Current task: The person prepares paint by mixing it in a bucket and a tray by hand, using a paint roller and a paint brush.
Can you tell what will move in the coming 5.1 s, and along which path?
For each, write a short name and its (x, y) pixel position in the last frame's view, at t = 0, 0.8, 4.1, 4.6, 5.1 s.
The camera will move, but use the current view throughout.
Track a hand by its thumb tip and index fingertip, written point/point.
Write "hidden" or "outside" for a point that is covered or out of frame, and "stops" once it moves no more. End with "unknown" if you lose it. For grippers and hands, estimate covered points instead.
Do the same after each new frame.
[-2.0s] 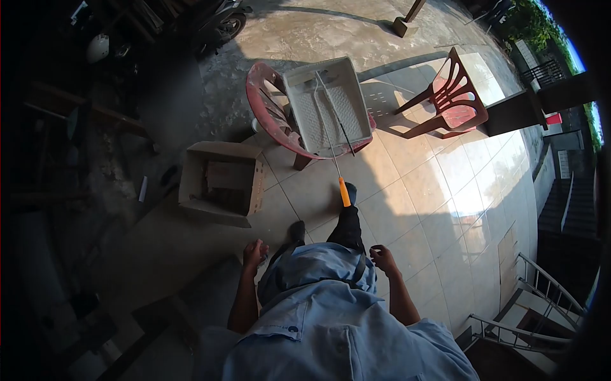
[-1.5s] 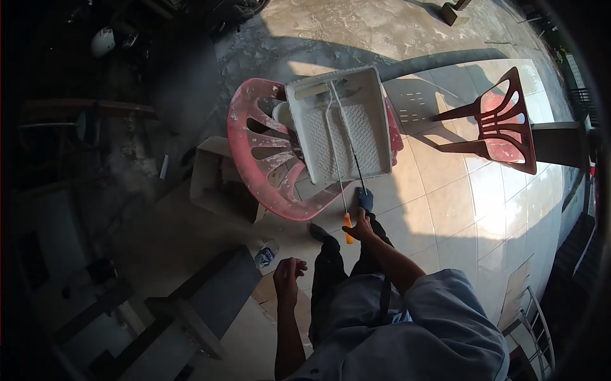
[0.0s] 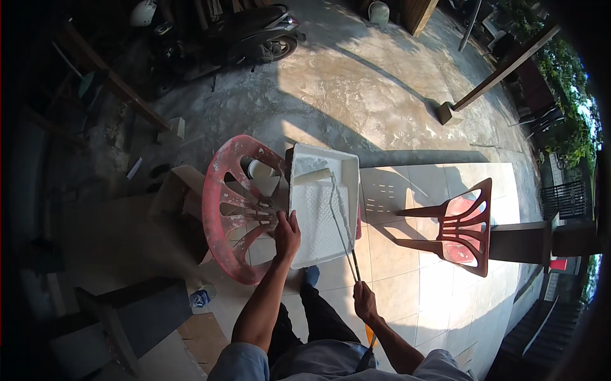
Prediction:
white paint tray: (325, 203) (186, 334) hidden hidden hidden
paint roller with orange handle: (340, 231) (283, 312) hidden hidden hidden
paint-coated stirring stick: (350, 243) (312, 317) hidden hidden hidden
left hand: (294, 215)/(287, 217) (163, 368)/(170, 360) unknown
right hand: (359, 283)/(356, 292) outside unknown

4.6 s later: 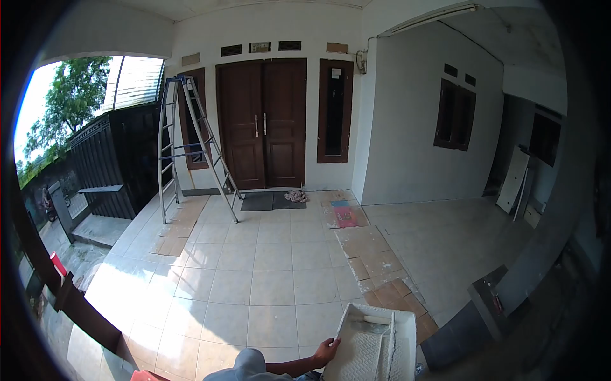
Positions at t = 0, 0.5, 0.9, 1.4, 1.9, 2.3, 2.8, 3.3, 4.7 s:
white paint tray: hidden hidden (394, 370) outside outside stops

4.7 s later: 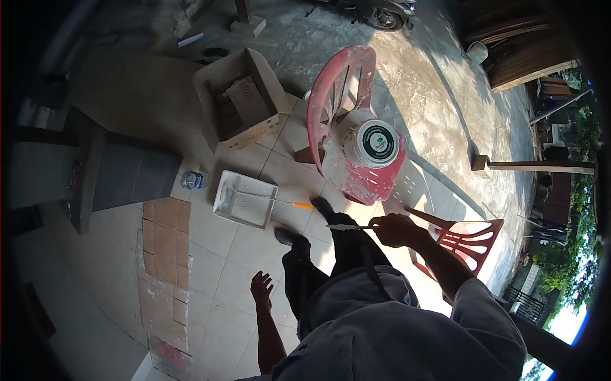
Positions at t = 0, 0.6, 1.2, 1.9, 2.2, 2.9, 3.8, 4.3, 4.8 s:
paint-coated stirring stick: (358, 228) (482, 174) hidden hidden hidden hidden hidden hidden (309, 255)
left hand: (260, 275)/(261, 272) (296, 239)/(292, 236) (418, 202)/(412, 181) (299, 272)/(289, 264) (326, 180)/(312, 171) (434, 113)/(423, 97) (407, 141)/(391, 126) (351, 186)/(333, 180) (307, 257)/(302, 256)
right hand: (375, 229)/(373, 225) (491, 174)/(487, 172) (435, 199)/(431, 189) (387, 146)/(399, 131) (385, 152)/(397, 139) unknown

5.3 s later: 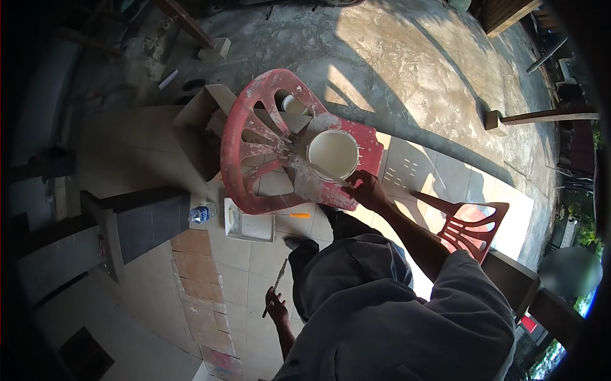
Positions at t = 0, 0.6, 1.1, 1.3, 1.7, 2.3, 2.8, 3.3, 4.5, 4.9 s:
paint-coated stirring stick: (275, 287) (270, 291) (260, 271) (255, 263) (252, 261) (274, 258) (335, 248) (352, 216) (358, 224) (363, 164)
round bucket lid with green label: (331, 177) (384, 203) (413, 218) (415, 253) (430, 301) (457, 250) (457, 250) (457, 250) hidden hidden
left hand: (270, 292)/(271, 288) (266, 294)/(269, 291) (257, 273)/(257, 269) (255, 267)/(253, 261) (249, 263)/(247, 259) (272, 261)/(268, 261) (331, 263)/(338, 252) (346, 245)/(357, 225) (235, 140)/(216, 126) (244, 130)/(233, 132)
right hand: (346, 187)/(350, 179) (391, 211)/(394, 208) (411, 233)/(417, 231) (409, 267)/(416, 266) (420, 308)/(420, 314) (417, 278)/(417, 279) (347, 259)/(337, 256) (362, 228)/(353, 220) (420, 237)/(394, 244) (411, 169)/(392, 182)

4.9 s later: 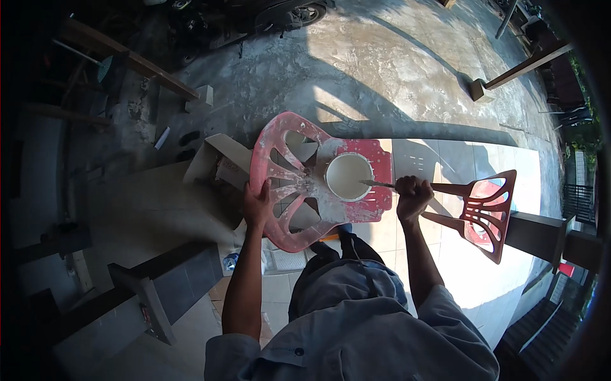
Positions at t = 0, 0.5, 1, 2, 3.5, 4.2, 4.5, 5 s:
paint-coated stirring stick: (386, 185) (355, 170) (356, 162) hidden (354, 181) (362, 182) (360, 177) (350, 178)
left hand: (269, 180)/(257, 184) (273, 179)/(258, 182) (272, 179)/(257, 182) (269, 180)/(254, 181) (271, 178)/(257, 182) (269, 181)/(256, 184) (265, 186)/(249, 182) (274, 210)/(258, 200)
right hand: (426, 178)/(413, 193) (376, 158)/(365, 169) (378, 149)/(371, 161) (357, 151)/(356, 157) (376, 162)/(366, 171) (378, 159)/(374, 173) (380, 148)/(375, 160) (373, 144)/(373, 158)

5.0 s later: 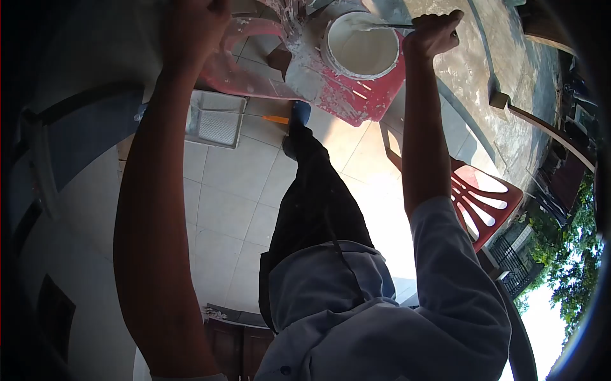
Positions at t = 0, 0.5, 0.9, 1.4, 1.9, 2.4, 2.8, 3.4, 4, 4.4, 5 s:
paint-coated stirring stick: (390, 26) (396, 33) (413, 31) (406, 33) (399, 35) (385, 35) (394, 33) (409, 59) (373, 112) (358, 112) (377, 90)
paint-splattered red plastic chair: (296, 52) (296, 52) (296, 52) (296, 52) (296, 52) (296, 52) (296, 52) (296, 52) (274, 39) (275, 32) (293, 21)
right hand: (456, 14)/(440, 29) (446, 18)/(431, 32) (463, 9)/(453, 26) (464, 17)/(450, 35) (461, 22)/(447, 41) (441, 24)/(431, 44) (443, 22)/(436, 45) (422, 40)/(412, 54) (402, 72)/(401, 80) (398, 74)/(392, 85) (401, 98)/(422, 94)

